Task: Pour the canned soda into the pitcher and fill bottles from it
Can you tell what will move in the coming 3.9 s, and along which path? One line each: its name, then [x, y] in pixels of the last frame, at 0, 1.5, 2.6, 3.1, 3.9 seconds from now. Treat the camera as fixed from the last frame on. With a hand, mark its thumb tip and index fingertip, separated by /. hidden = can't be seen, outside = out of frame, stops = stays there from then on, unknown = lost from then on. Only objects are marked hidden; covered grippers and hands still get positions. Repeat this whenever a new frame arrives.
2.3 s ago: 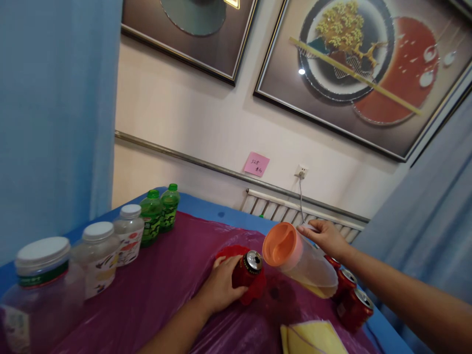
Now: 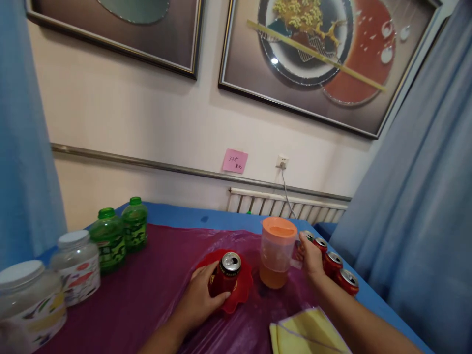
clear pitcher with orange lid: [277, 254] [287, 255] stops
red soda can with black rim: [225, 275] [245, 279] [354, 304] [368, 314] [382, 327]
left hand: [224, 292]/[223, 262] [232, 294]/[229, 263] [237, 288]/[233, 259] [231, 280]/[229, 257] [225, 285]/[227, 269]
right hand: [302, 233]/[305, 251] [237, 298]/[249, 261] [336, 304]/[343, 284] [355, 307]/[368, 297] unknown

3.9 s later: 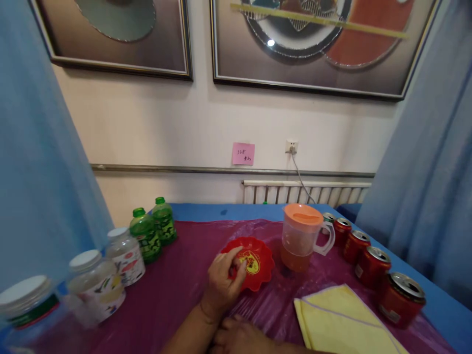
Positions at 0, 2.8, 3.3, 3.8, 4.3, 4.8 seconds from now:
clear bottle with green neck band: [46, 327] [46, 327] [46, 327] [33, 349] [149, 297] [229, 246]
white bottle cap: [24, 293] [24, 293] [24, 293] [10, 309] [132, 268] [245, 238]

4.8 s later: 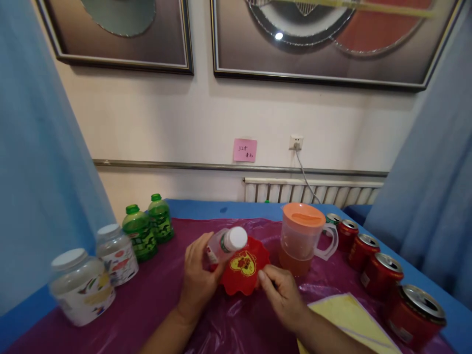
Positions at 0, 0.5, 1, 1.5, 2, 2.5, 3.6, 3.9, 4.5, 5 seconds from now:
clear bottle with green neck band: [221, 246] [233, 254] [239, 254] stops
white bottle cap: [237, 238] [266, 261] [274, 265] [271, 265] [271, 265] stops
left hand: [223, 253]/[213, 234] [219, 259]/[229, 242] [224, 261]/[235, 245] [224, 261]/[234, 244] [224, 261]/[236, 244] [222, 262]/[234, 243] stops
right hand: [260, 275]/[263, 293] [264, 283]/[270, 257] [265, 273]/[268, 263] [264, 274]/[265, 262] [269, 269]/[269, 262] [266, 273]/[266, 261] [266, 271]/[264, 256] [267, 271]/[265, 250] [266, 267]/[265, 261] [267, 271]/[269, 250]

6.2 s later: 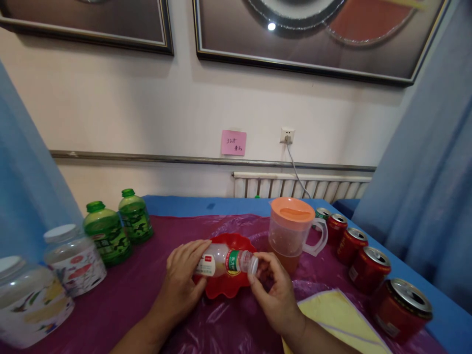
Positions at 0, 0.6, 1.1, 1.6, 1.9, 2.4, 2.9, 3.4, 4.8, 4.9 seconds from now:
clear pitcher with orange lid: [289, 234] [289, 234] [289, 234] [289, 234] [289, 234] [289, 234] [289, 234] [280, 236] [270, 212] [270, 212]
clear bottle with green neck band: [214, 260] [198, 246] [171, 231] [161, 230] [166, 231] [215, 231] [220, 244] [226, 250] [223, 254] [222, 254]
white bottle cap: [254, 266] [231, 314] [227, 339] [225, 342] [224, 342] [222, 339] [222, 339] [222, 339] hidden hidden
left hand: [201, 269]/[210, 244] [201, 256]/[189, 235] [181, 237]/[169, 226] [170, 231]/[163, 225] [177, 231]/[170, 225] [218, 242]/[206, 225] [222, 257]/[212, 239] [225, 268]/[218, 246] [223, 273]/[219, 251] [222, 273]/[218, 253]
right hand: [252, 275]/[253, 258] [232, 328]/[230, 311] outside/[228, 339] outside/[226, 343] outside/[226, 344] [244, 345]/[242, 324] [320, 225]/[318, 232] [299, 206]/[309, 225] [258, 171]/[284, 179] [258, 172]/[284, 179]

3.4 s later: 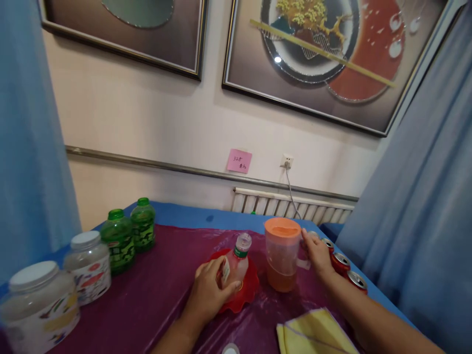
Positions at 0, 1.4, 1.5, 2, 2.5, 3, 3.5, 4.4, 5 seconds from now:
clear pitcher with orange lid: [282, 255] [282, 233] stops
left hand: [234, 282]/[227, 260] [233, 287]/[228, 265] [233, 286]/[228, 267] [233, 287]/[229, 268] [234, 289]/[228, 271] [234, 288]/[229, 268] [235, 288]/[229, 268] [234, 287]/[229, 272] [233, 286]/[228, 272]
right hand: [303, 230]/[308, 247] [277, 199]/[296, 207] [276, 199]/[296, 207] stops

